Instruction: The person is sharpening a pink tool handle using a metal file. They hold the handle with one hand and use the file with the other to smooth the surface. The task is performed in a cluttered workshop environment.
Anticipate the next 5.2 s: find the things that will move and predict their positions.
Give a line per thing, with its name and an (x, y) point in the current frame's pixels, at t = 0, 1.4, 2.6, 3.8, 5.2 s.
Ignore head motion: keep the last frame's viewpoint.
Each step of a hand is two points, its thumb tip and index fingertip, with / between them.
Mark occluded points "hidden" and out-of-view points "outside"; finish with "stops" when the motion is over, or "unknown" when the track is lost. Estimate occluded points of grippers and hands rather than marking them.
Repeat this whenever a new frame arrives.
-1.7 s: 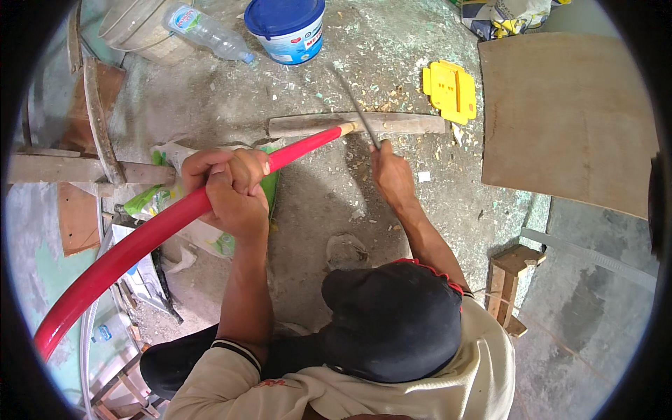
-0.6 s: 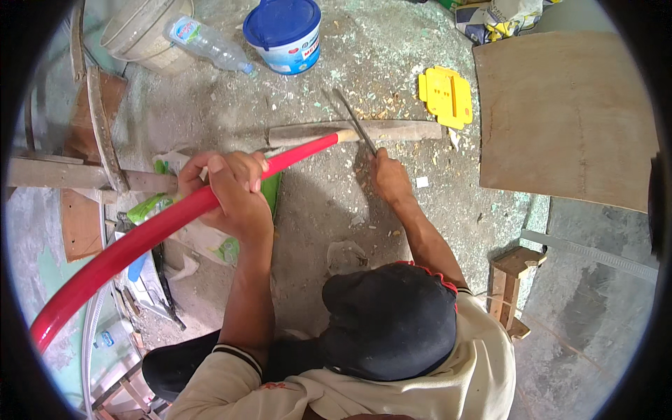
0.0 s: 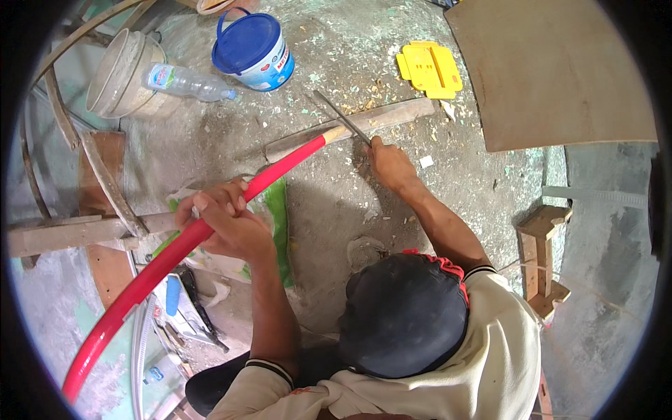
red pole with wooden tip: (196, 233) (198, 239) (192, 229) (185, 219) (188, 238)
left hand: (198, 201)/(199, 200) (203, 200)/(202, 205) (213, 199)/(193, 202) (206, 187)/(193, 192) (214, 207)/(197, 209)

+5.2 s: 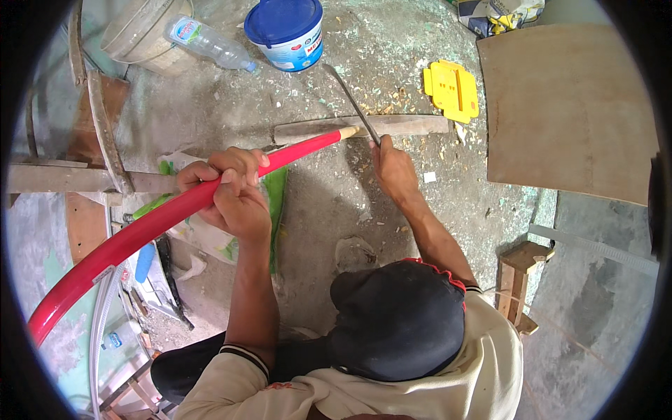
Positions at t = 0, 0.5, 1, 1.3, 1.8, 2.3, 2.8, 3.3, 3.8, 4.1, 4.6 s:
red pole with wooden tip: (194, 199) (166, 150) (107, 239) (109, 184) (162, 224) (199, 238) (210, 258) (211, 264) (210, 263) (211, 250) (212, 239)
long metal blade with wooden handle: (366, 124) (399, 147) (381, 186) stops
blue paint roller: (144, 262) (144, 262) (148, 262) (150, 262) (153, 262) (145, 364) (163, 361) (154, 367) (147, 368) stops
left hand: (231, 172)/(212, 169) (210, 119)/(200, 124) (116, 248)/(103, 234) (109, 300)/(99, 298) (177, 287)/(181, 293) (142, 348)/(145, 346) (155, 349)/(155, 347) (149, 352)/(151, 350) (147, 352)/(151, 349) (146, 349)/(151, 348) (142, 350)/(145, 350)
right hand: (375, 149)/(384, 154) (407, 158)/(417, 152) unknown

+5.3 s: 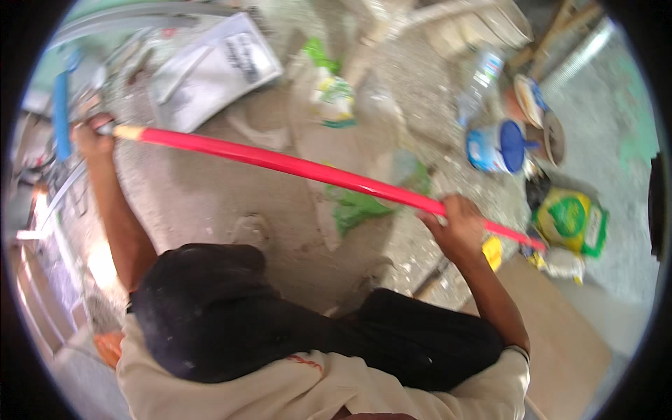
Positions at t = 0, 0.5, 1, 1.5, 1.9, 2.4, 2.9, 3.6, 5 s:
red pole with wooden tip: (352, 183) (397, 202) (410, 229) (321, 201) (331, 193) (334, 206) (369, 202) (445, 197) (432, 223)
blue paint roller: (67, 121) (70, 128) (73, 122) (64, 146) (76, 145) (76, 137) (84, 125) (171, 88) (173, 174)
left hand: (91, 106)/(98, 98) (108, 104)/(110, 112) (81, 116)/(83, 122) (77, 140)/(81, 144) (88, 138)/(91, 149) (86, 133)/(89, 144) (104, 116)/(104, 123) (219, 154)/(230, 145) (139, 91)/(133, 102)
right hand: (421, 215)/(445, 206) (435, 222)/(448, 214) (508, 249)/(517, 257) (497, 239)/(501, 250) (501, 251)/(506, 257) (472, 273)/(477, 269) (481, 255)/(490, 256) (441, 208)/(455, 207) (429, 234)/(445, 228)

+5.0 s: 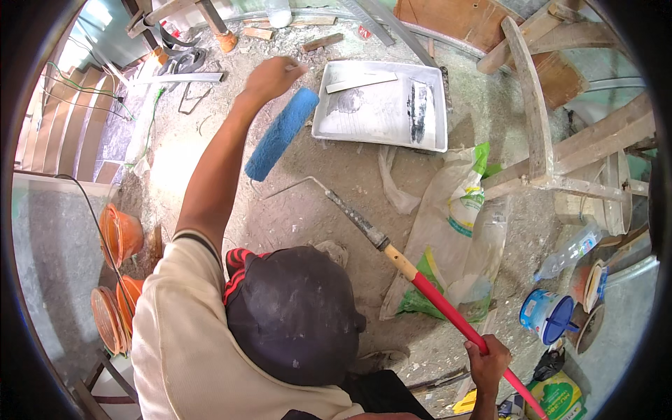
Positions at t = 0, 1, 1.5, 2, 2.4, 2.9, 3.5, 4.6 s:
red pole with wooden tip: (475, 339) (470, 350) (473, 328) (478, 318) (478, 309) stops
blue paint roller: (286, 157) (309, 159) (385, 140) (399, 136) (359, 110) stops
flat wooden strip, white on one side: (361, 82) (371, 58) (339, 51) (374, 125) (447, 249) (498, 276) (508, 276) (510, 282)
left hand: (307, 67)/(293, 72) (347, 62)/(349, 57) (314, 54)/(320, 57) (356, 122)/(365, 123) (444, 274)/(452, 269) (417, 106)/(414, 89) (419, 127)/(423, 124) (410, 130)/(430, 132)
right hand: (467, 346)/(480, 348) (458, 358)/(473, 357) (464, 330)/(471, 339) (464, 313)/(466, 317) (433, 298)/(439, 281) (471, 301)/(466, 305) (481, 301)/(476, 307) (484, 308)/(479, 314)

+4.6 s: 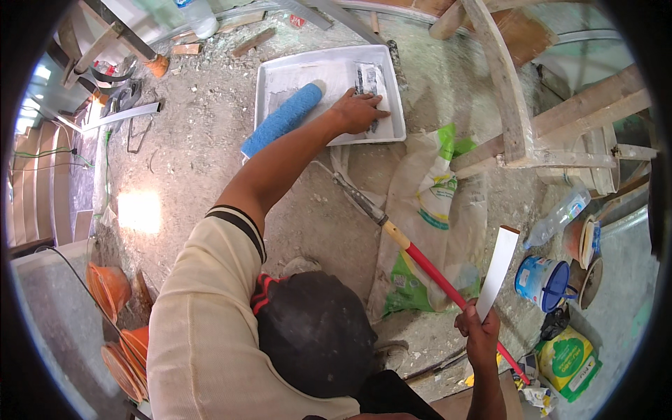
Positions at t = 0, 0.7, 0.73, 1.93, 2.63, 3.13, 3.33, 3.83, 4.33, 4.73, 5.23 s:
flat wooden strip, white on one side: (497, 273) (496, 282) (497, 282) (506, 283) (498, 280) (497, 283) (498, 286) (493, 279) (492, 279) (490, 277) (488, 273)
left hand: (364, 117)/(386, 114) (380, 104)/(384, 103) (381, 103)/(384, 102) (316, 9)/(307, 20) (358, 108)/(368, 103) (360, 110)/(369, 108) (367, 106)/(377, 103) (355, 98)/(365, 95) (363, 103)/(365, 95) (364, 105)/(367, 99) (365, 106)/(367, 103)

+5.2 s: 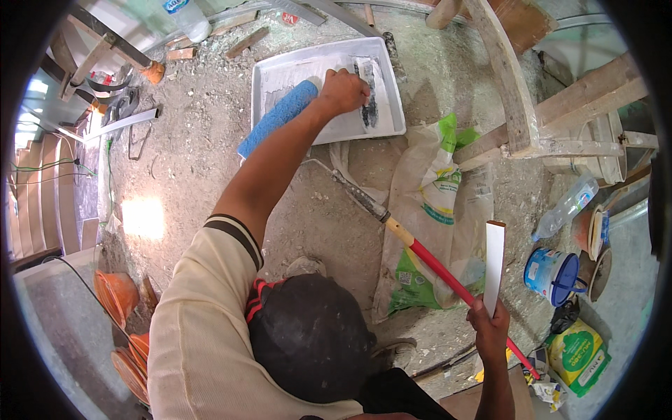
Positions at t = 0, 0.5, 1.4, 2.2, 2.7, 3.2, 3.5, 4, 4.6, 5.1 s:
red pole with wooden tip: (470, 300) (470, 300) (470, 300) (470, 300) (470, 300) (492, 310) (547, 339) hidden hidden (639, 262)
blue paint roller: (275, 124) (275, 124) (275, 124) (275, 124) (275, 124) (260, 136) (118, 59) hidden hidden hidden
flat wooden strip, white on one side: (494, 270) (492, 274) (503, 262) (492, 252) (469, 251) (466, 260) stops
left hand: (362, 100)/(364, 97) (361, 100)/(357, 95) (431, 66)/(422, 56) (428, 207)/(430, 200) (354, 223)/(344, 219) (316, 245)/(322, 250) (320, 240)/(330, 243) (339, 259)/(343, 259) (321, 276)/(324, 277) (302, 294)/(304, 298)
right hand: (477, 301)/(476, 306) (475, 304)/(473, 307) (485, 293)/(482, 298) (493, 281)/(493, 283) (471, 288)/(485, 277) (476, 301)/(486, 302) (527, 311)/(536, 309) unknown

